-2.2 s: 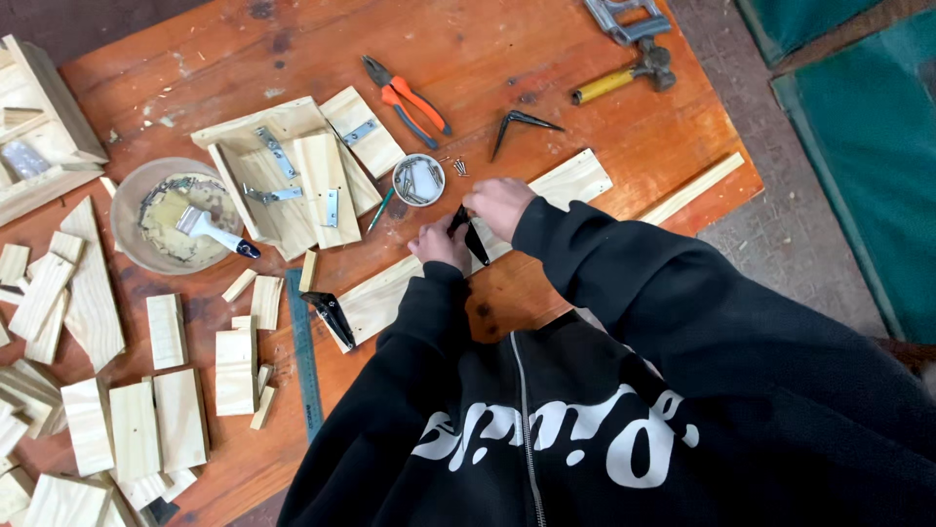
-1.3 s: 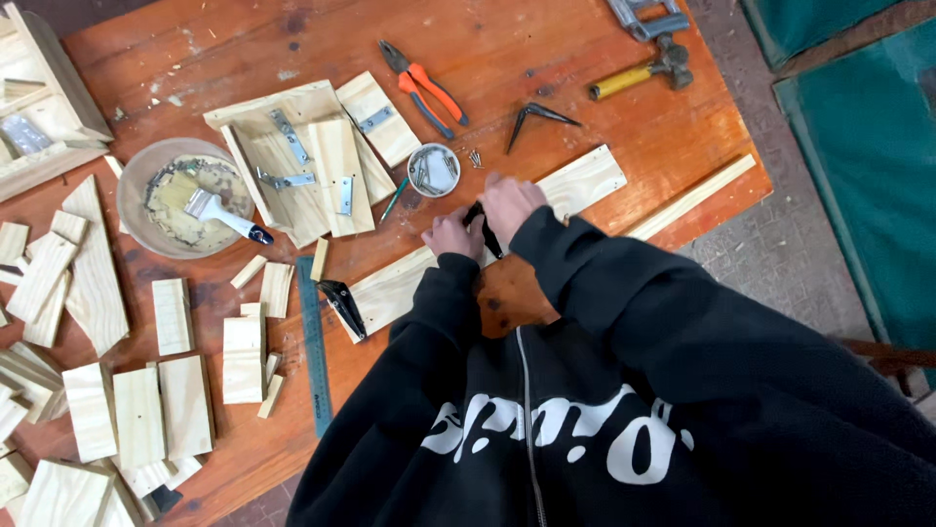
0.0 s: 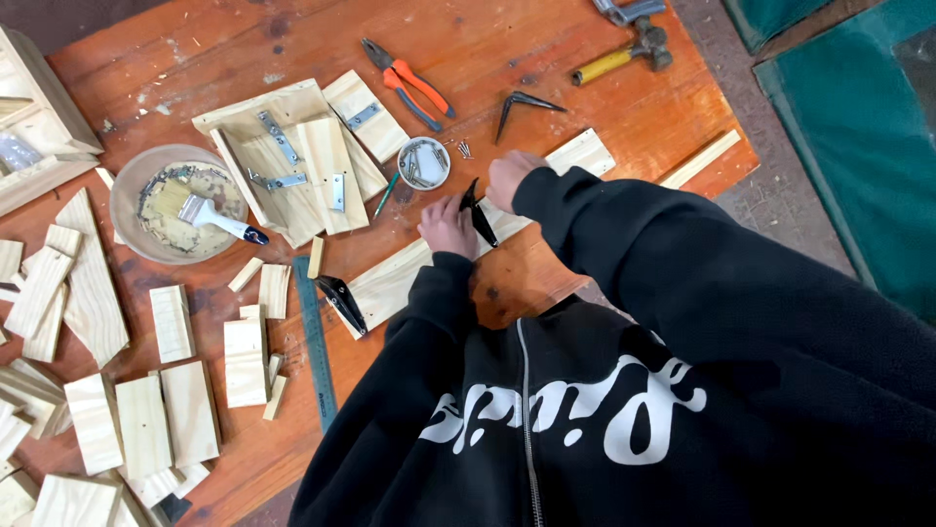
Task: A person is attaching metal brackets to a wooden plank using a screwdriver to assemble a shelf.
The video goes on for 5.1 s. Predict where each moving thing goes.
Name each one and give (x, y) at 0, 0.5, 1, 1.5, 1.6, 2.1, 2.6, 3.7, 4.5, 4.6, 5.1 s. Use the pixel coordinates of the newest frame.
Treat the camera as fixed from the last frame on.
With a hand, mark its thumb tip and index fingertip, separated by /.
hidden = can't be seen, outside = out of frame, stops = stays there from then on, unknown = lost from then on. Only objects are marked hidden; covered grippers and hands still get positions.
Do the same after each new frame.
orange-handled screwdriver: (483, 196) (582, 229) (569, 211) (581, 171) (581, 171) (581, 171) hidden hidden hidden hidden (548, 219)
small metal screw: hidden hidden hidden (449, 150) (449, 151) (472, 206) hidden hidden hidden hidden hidden
left hand: (467, 210)/(462, 195) (460, 225)/(466, 214) (461, 226)/(461, 219) (470, 224)/(467, 219) (477, 225)/(469, 222) (477, 217)/(463, 217) (476, 226)/(463, 217) (482, 234)/(464, 220) (478, 233)/(462, 221) (475, 228)/(462, 218) (471, 216)/(467, 213)
right hand: (488, 187)/(502, 185) (560, 235)/(553, 226) (528, 244)/(521, 228) (458, 169)/(455, 164) (460, 172)/(456, 167) (476, 206)/(475, 206) (466, 209)/(467, 211) (467, 216)/(465, 216) (462, 216)/(466, 216) (462, 211)/(469, 214) (521, 233)/(520, 229)

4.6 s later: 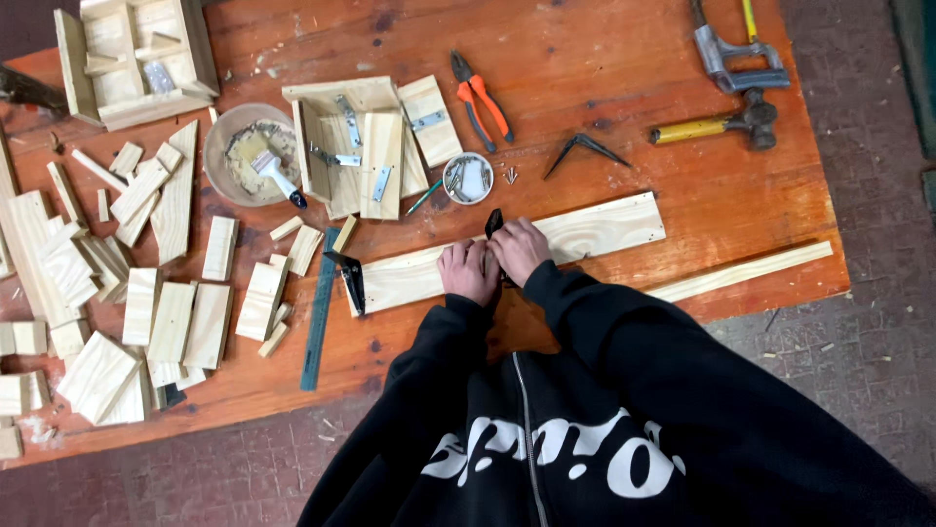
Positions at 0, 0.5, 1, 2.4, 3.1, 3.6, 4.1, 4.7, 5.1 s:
orange-handled screwdriver: hidden (531, 277) (569, 263) (496, 222) (498, 215) (491, 220) (486, 222) (471, 223) (461, 223)
left hand: (494, 257)/(484, 243) (492, 244)/(490, 240) (490, 245)/(489, 242) stops
right hand: (487, 237)/(494, 242) (539, 276)/(540, 271) (569, 275)/(570, 264) (508, 231)/(513, 231) (507, 222)/(512, 220) (506, 227)/(510, 222) (506, 230)/(518, 226) (524, 230)/(520, 219) (509, 236)/(516, 227)

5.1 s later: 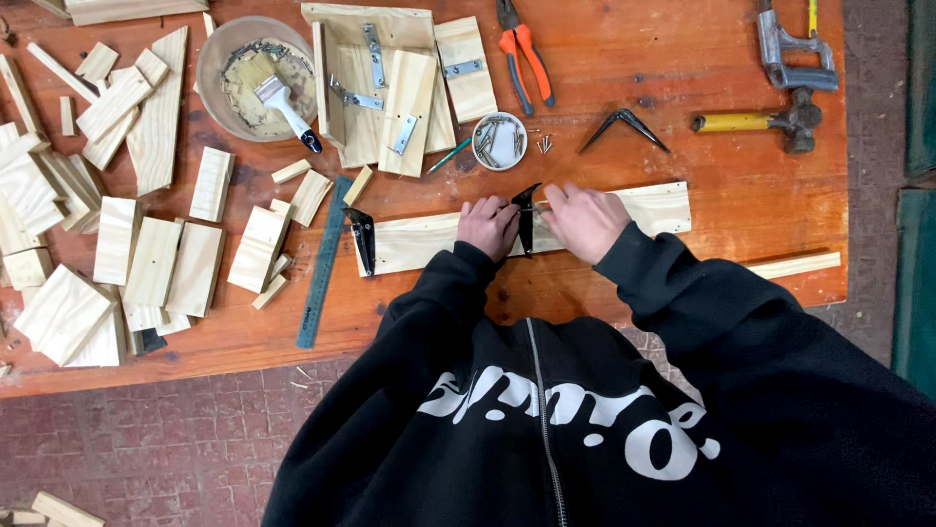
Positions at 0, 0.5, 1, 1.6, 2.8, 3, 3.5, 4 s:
orange-handled screwdriver: (541, 206) (541, 204) (540, 205) (531, 206) (520, 203) (518, 203) (523, 209) (527, 214)
right hand: (549, 215)/(557, 205) (543, 211)/(560, 209) (543, 205)/(567, 204) (536, 212)/(549, 207) (528, 208)/(532, 208) (539, 210)/(538, 206) (540, 200)/(551, 203) (547, 215)/(552, 217)

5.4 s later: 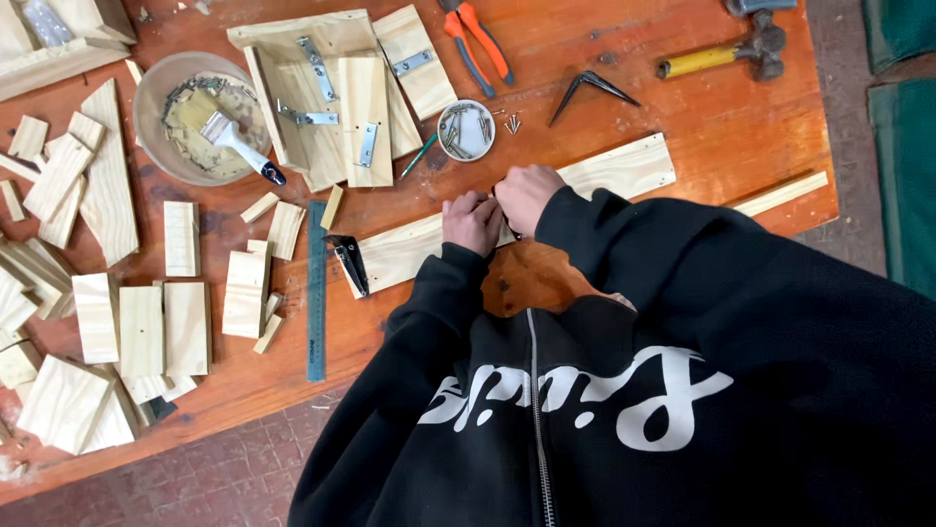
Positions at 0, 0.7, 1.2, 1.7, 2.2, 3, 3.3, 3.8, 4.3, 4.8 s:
orange-handled screwdriver: hidden (565, 225) (576, 242) (623, 232) stops
left hand: (498, 204)/(498, 204) (506, 207)/(508, 190) (581, 230)/(550, 208) (578, 226)/(575, 204) (591, 215)/(570, 196) (600, 227)/(581, 206) (596, 227)/(578, 209) (590, 189)/(576, 185) (567, 135)/(557, 134) (580, 147)/(575, 147)
right hand: (510, 203)/(517, 205) (570, 222)/(569, 216) (583, 238)/(578, 231) (602, 223)/(601, 219) (618, 209)/(618, 197) (603, 223)/(620, 208) (598, 223)/(618, 212) (634, 157)/(636, 148) (637, 121)/(640, 122) (639, 135)/(637, 128)

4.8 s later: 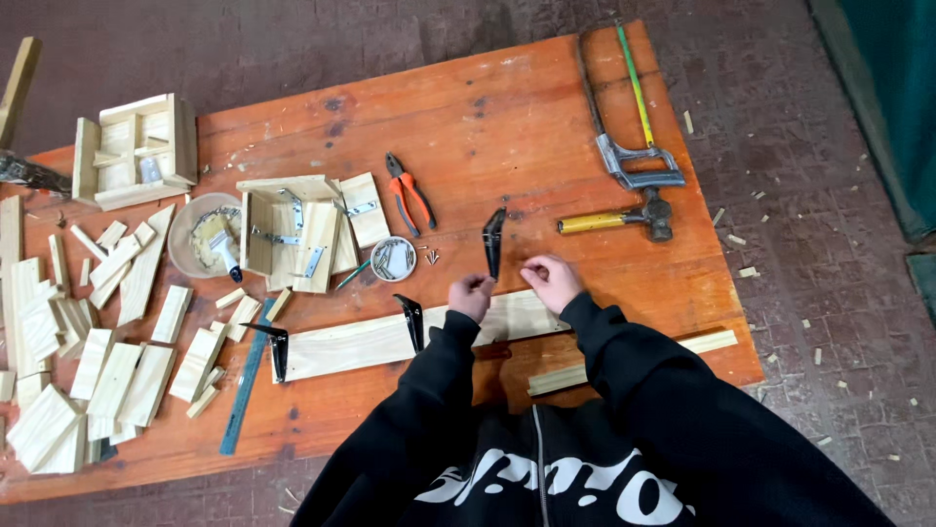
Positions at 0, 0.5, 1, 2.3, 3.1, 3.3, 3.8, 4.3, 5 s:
black metal shelf bracket: (493, 237) (557, 292) (550, 290) stops
left hand: (492, 279)/(492, 278) (548, 320)/(540, 315) (563, 336)/(547, 315) (562, 331)/(548, 320) stops
right hand: (524, 273)/(525, 267) (558, 276)/(552, 269) (552, 279)/(546, 273) stops

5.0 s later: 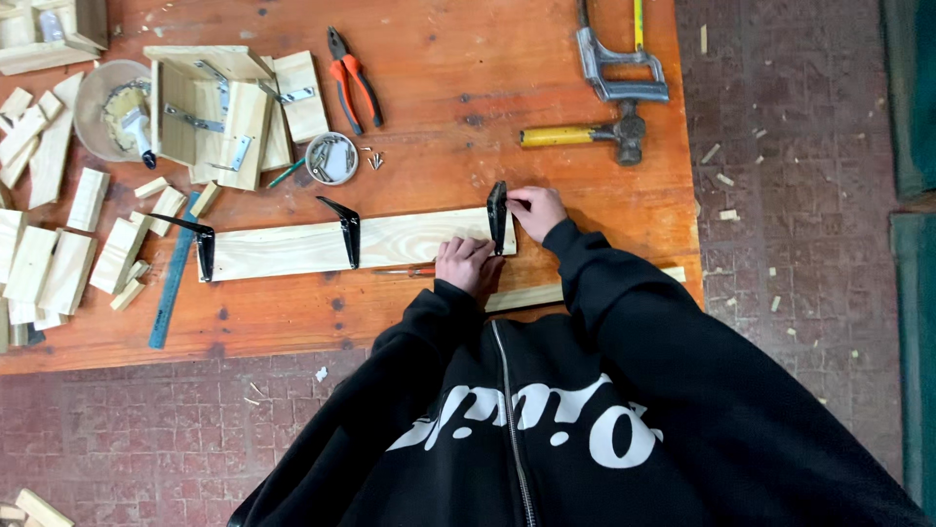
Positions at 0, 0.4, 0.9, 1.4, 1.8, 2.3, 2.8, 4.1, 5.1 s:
small metal screw: hidden hidden hidden hidden hidden hidden hidden (487, 253) (514, 243)
left hand: (502, 257)/(494, 245) (502, 254)/(495, 244) (500, 253)/(494, 243) (499, 255)/(494, 244) (497, 258)/(495, 243) (458, 247)/(439, 228) (422, 244)/(391, 213) (424, 262)/(414, 239) (478, 270)/(468, 246)
right hand: (507, 203)/(504, 195) (507, 203)/(502, 196) (507, 203)/(503, 196) (507, 206)/(503, 199) (505, 202)/(504, 195) (577, 165)/(558, 178) (388, 197)/(393, 192) (484, 256)/(492, 249) (515, 248)/(513, 242)

